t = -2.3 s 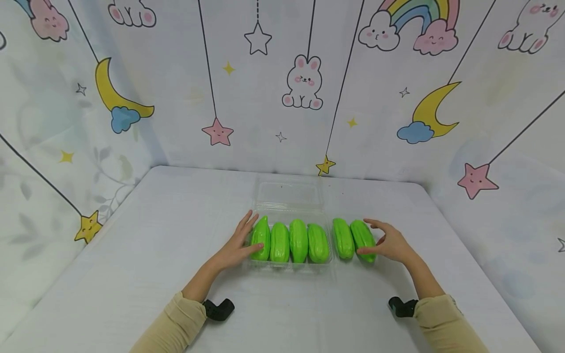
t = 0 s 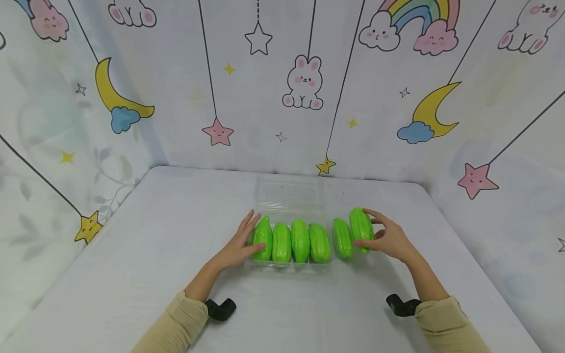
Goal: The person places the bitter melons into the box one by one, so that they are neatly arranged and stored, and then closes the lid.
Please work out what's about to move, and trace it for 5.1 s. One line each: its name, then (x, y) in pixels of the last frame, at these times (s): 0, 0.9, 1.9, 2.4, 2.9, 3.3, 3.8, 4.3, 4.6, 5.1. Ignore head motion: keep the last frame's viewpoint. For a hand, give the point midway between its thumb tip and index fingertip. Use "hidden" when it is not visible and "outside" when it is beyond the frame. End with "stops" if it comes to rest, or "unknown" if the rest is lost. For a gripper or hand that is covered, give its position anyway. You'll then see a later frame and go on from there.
green bitter melon: (361, 229) (344, 229) (311, 229) (294, 229) (282, 232) (279, 232) stops
right hand: (362, 227) (343, 225) (309, 225) (292, 226) (280, 228) (276, 228) (274, 228) (281, 225) (289, 222) (305, 219)

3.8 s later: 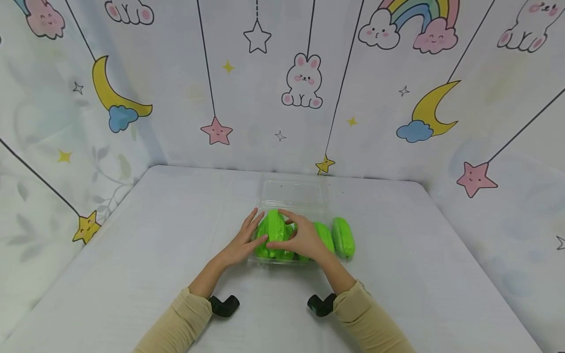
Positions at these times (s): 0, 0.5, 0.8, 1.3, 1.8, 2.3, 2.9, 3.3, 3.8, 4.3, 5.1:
right hand: (274, 227) (281, 224) (289, 221) (305, 218) (323, 217) (338, 219) (347, 224) (348, 227) (347, 233) (344, 239) (350, 234)

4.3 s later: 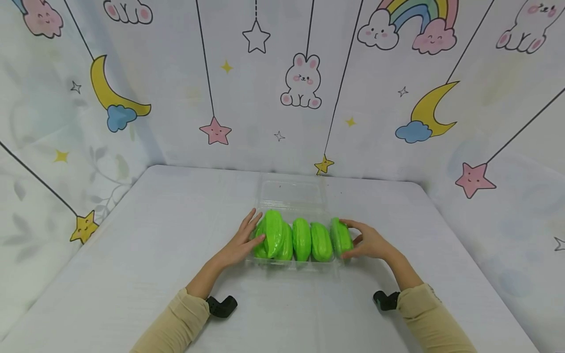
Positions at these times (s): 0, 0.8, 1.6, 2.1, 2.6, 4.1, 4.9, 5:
green bitter melon: (342, 238) (348, 233) (345, 224) (333, 227) (319, 231) (312, 233) stops
right hand: (343, 239) (349, 235) (347, 227) (335, 230) (321, 232) (316, 227) (331, 202) (332, 200)

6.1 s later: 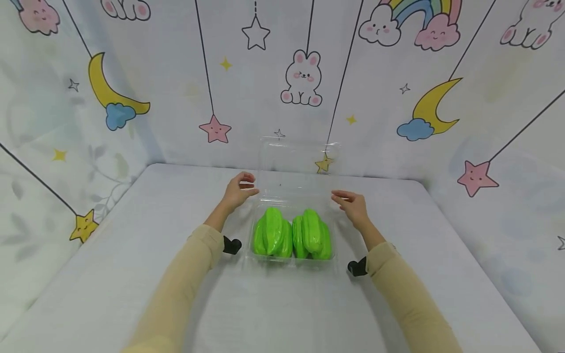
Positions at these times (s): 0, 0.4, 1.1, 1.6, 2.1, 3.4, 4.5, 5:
left hand: (257, 186) (254, 196) (250, 223) (247, 233) (248, 250) stops
right hand: (335, 195) (337, 204) (342, 213) (345, 232) (339, 260) stops

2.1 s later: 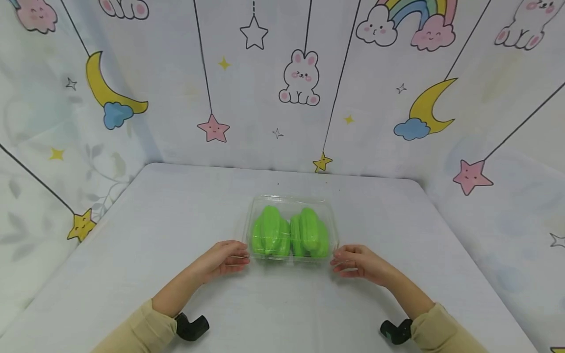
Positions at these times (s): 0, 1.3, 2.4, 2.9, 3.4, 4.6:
left hand: (246, 248) (247, 252) (250, 250) (249, 249) (257, 235) (271, 240)

